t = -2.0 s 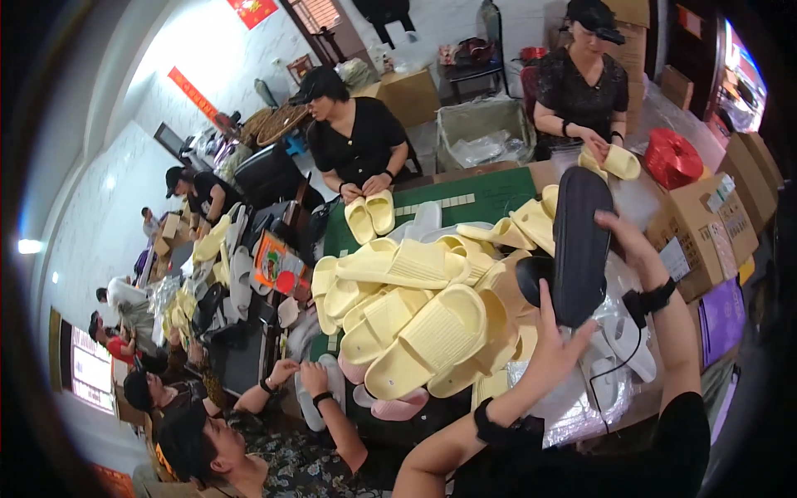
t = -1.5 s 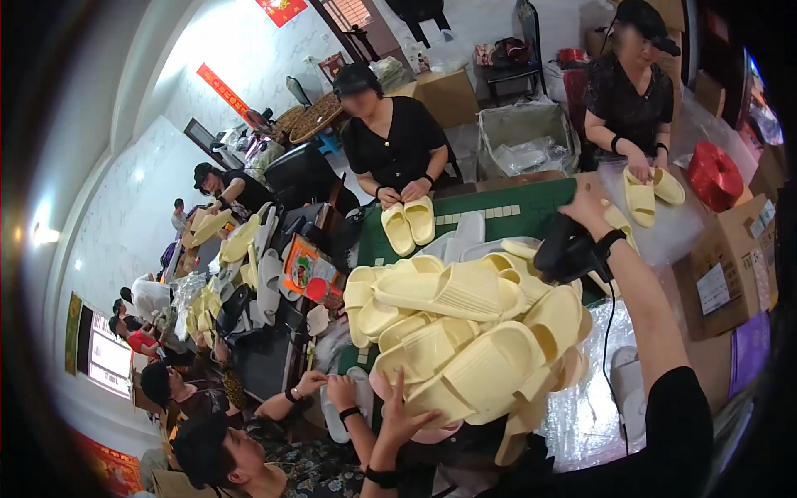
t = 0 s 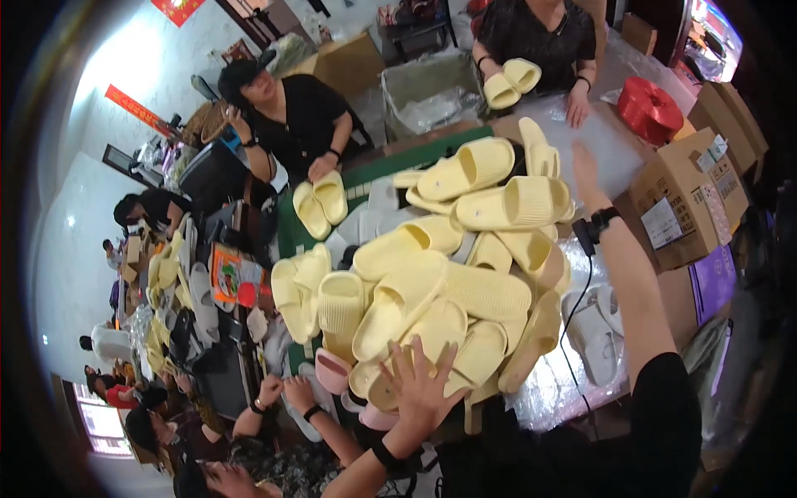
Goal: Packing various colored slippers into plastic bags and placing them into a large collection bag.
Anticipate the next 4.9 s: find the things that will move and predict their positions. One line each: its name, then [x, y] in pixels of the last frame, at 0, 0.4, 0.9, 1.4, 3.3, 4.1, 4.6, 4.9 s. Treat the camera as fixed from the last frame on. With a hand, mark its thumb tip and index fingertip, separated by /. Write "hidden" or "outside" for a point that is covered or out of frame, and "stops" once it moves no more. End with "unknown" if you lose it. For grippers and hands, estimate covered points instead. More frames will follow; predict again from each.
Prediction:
yellow slipper: [533, 339] [524, 355] [535, 288] [374, 149] [414, 226] stops
yellow slipper: hidden hidden [435, 363] [435, 363] [463, 106] [492, 176] stops
yellow slipper: [421, 346] [407, 343] [387, 351] [373, 347] [427, 389] [444, 372] [432, 396] [440, 393]
yellow slipper: [479, 290] [479, 290] [479, 290] [479, 290] [479, 290] [479, 290] [466, 304] [488, 313]
left hand: [466, 389]/[456, 349] [451, 367]/[446, 351] [419, 363]/[420, 350] [405, 358]/[406, 343] [463, 402]/[469, 388] [454, 380]/[478, 372] [471, 381]/[471, 368] [476, 383]/[477, 372]
right hand: [565, 148]/[566, 148] [539, 350]/[523, 314] [550, 258]/[534, 238] [424, 143]/[427, 139] [488, 135]/[491, 116] [529, 277]/[535, 239] [464, 349]/[479, 326] [506, 325]/[513, 308]

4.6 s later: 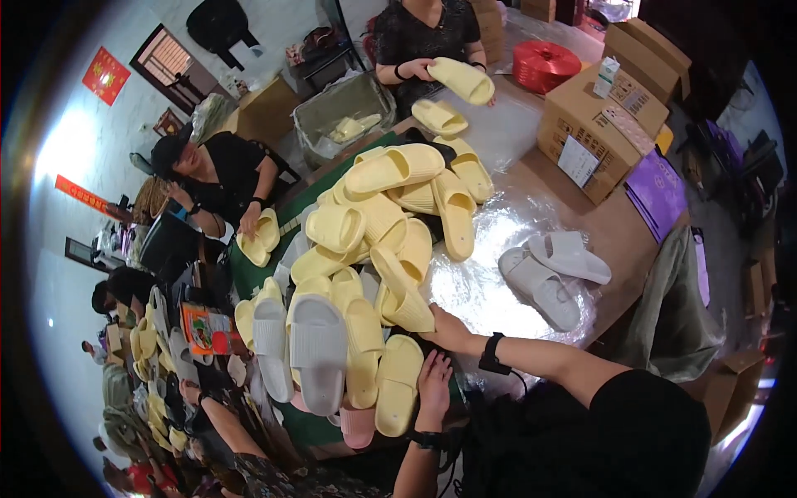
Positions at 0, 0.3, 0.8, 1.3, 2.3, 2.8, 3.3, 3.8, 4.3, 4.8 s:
yellow slipper: [455, 214] [455, 214] [438, 211] stops
yellow slipper: [402, 289] [424, 291] stops
gray slipper: [539, 289] [539, 289] [539, 289] [539, 289] [539, 289] [492, 320] [510, 311] [504, 323] stops
gray slipper: [569, 256] [569, 256] [569, 256] [569, 256] [582, 271] [556, 365] [554, 322] [542, 330] stops
left hand: [437, 363]/[435, 351] [442, 364]/[442, 354] [513, 368]/[511, 348] [510, 369]/[504, 350] [464, 438]/[456, 432] [525, 343]/[489, 330] [515, 324]/[501, 313] [513, 334]/[498, 324] [512, 334]/[498, 324] [507, 337]/[491, 327]
right hand: [418, 333]/[428, 309] [453, 302]/[456, 285] [426, 220]/[447, 217] [533, 255]/[537, 244] [584, 273]/[570, 260] [581, 367]/[562, 354] [541, 334]/[537, 315] [537, 341]/[535, 322] stops

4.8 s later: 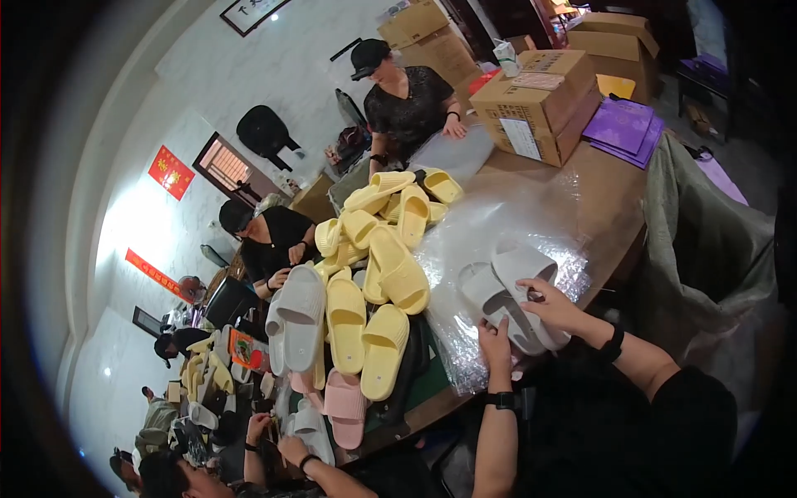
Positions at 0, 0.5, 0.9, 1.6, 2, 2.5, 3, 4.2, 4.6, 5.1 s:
gray slipper: [498, 306] [497, 305] [496, 305] [491, 309] [497, 304] [473, 295] [479, 304] [583, 192] [578, 199] [578, 199]
gray slipper: [529, 289] [531, 290] [527, 286] [519, 285] [515, 261] [533, 267] [537, 265] [619, 173] stops
right hand: [522, 307]/[518, 284] [523, 309]/[519, 285] [522, 308]/[515, 285] [530, 298]/[545, 268] [536, 289]/[535, 263] [486, 345]/[488, 330] [506, 291]/[518, 280] [587, 184]/[590, 169] [547, 238]/[549, 233] [473, 317]/[479, 310]

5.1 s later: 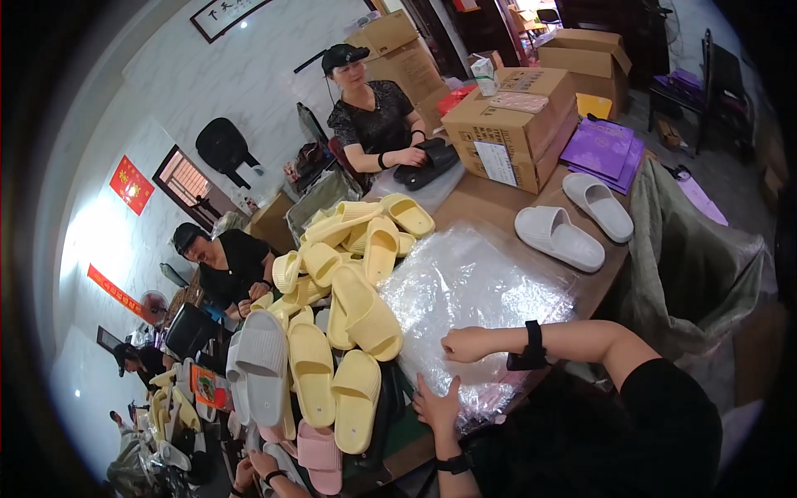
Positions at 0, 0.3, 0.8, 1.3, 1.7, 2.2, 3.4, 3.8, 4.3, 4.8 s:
gray slipper: [559, 238] [559, 238] [559, 238] [559, 238] [551, 224] [551, 240] [545, 371] [499, 336] [544, 248] [555, 236]
gray slipper: [598, 207] [598, 207] [598, 207] [598, 207] [586, 205] [583, 218] [574, 316] [535, 294] [577, 213] [581, 213]
clear plastic bag: hidden hidden hidden hidden hidden [477, 322] [499, 324] [511, 312] [563, 228] [563, 226]
left hand: [460, 381]/[414, 377] [459, 381]/[418, 369] [417, 376]/[422, 366] [496, 397]/[487, 375] [484, 392]/[471, 372] [485, 394]/[471, 372] [482, 366]/[478, 360] [540, 366]/[539, 361] [501, 379]/[484, 363] [342, 381]/[305, 379]
right hand: [446, 360]/[451, 351] [478, 288]/[480, 261] [469, 320]/[475, 287] [570, 226]/[569, 221] [564, 219]/[562, 213] [572, 235]/[568, 213] [561, 370]/[556, 346] [529, 345]/[519, 324] [561, 231]/[554, 218] [583, 279]/[581, 269]

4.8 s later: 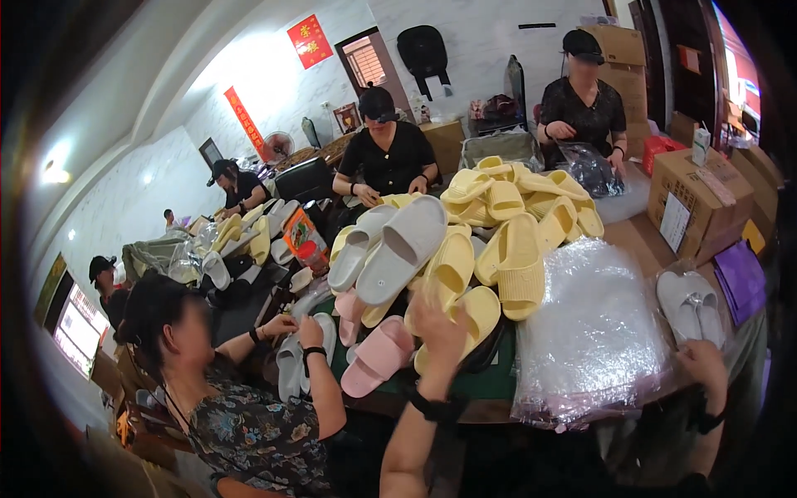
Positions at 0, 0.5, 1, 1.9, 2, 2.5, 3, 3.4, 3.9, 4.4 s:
pair of gray slippers: [389, 249] [395, 251] [557, 258] [608, 335] [608, 332] [602, 317] [621, 409] [614, 432] [622, 412] [640, 385]
clear plastic bag: hidden hidden hidden hidden hidden hidden hidden [597, 327] [598, 324] [618, 341]
left hand: [464, 305]/[433, 282] [403, 302]/[398, 291] [547, 354]/[517, 322] [588, 395]/[591, 377] [562, 390]/[561, 377] [567, 412]/[572, 388] [571, 402]/[569, 365] [569, 375]/[574, 356] [567, 362]/[569, 354] [591, 393]/[606, 370]
right hand: [680, 361]/[682, 352] [555, 414]/[548, 390] [547, 410]/[538, 388] [632, 347]/[642, 326] [639, 337]/[645, 319] [584, 330]/[591, 313] [639, 429]/[625, 412] [627, 448]/[613, 430] [627, 431]/[621, 418] [611, 403]/[620, 390]

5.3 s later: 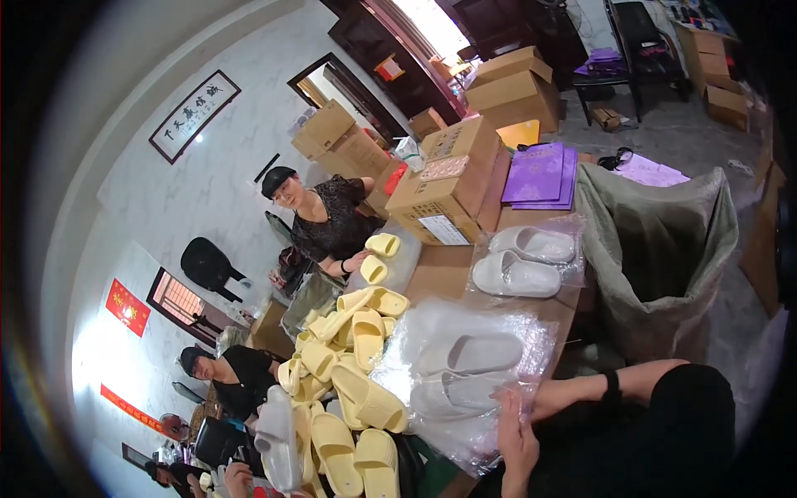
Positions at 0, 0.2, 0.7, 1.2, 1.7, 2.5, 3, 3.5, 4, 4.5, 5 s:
yellow slipper: [377, 466] [377, 466] [377, 466] [377, 466] [386, 469] [367, 464] [440, 383] [439, 375] [439, 378] [476, 378] [474, 380]
yellow slipper: [371, 398] [371, 398] [371, 398] [371, 398] [371, 398] [375, 392] [463, 357] [480, 354] [479, 364] [469, 338] [476, 342]
pair of gray slippers: [467, 373] [477, 365] [504, 256] [507, 265] stops
clear plastic bag: [473, 371] [480, 363] [507, 256] [512, 265] stops
left hand: [525, 413]/[515, 394] [520, 414]/[490, 401] [510, 410]/[495, 404] [438, 448]/[417, 444] [403, 457]/[386, 460] [398, 461]/[387, 459] [449, 412]/[453, 395] [504, 417]/[491, 404] [510, 419]/[499, 406] [507, 420]/[487, 411] [504, 425]/[488, 417]
right hand: [522, 425]/[496, 409] [489, 368]/[478, 354] [495, 275]/[484, 258] [534, 349]/[532, 321] [493, 396]/[477, 376] [391, 408]/[378, 394] [475, 374]/[477, 348] [469, 357]/[474, 344] [452, 382]/[451, 363] [468, 357]/[463, 349] [465, 361]/[467, 353]

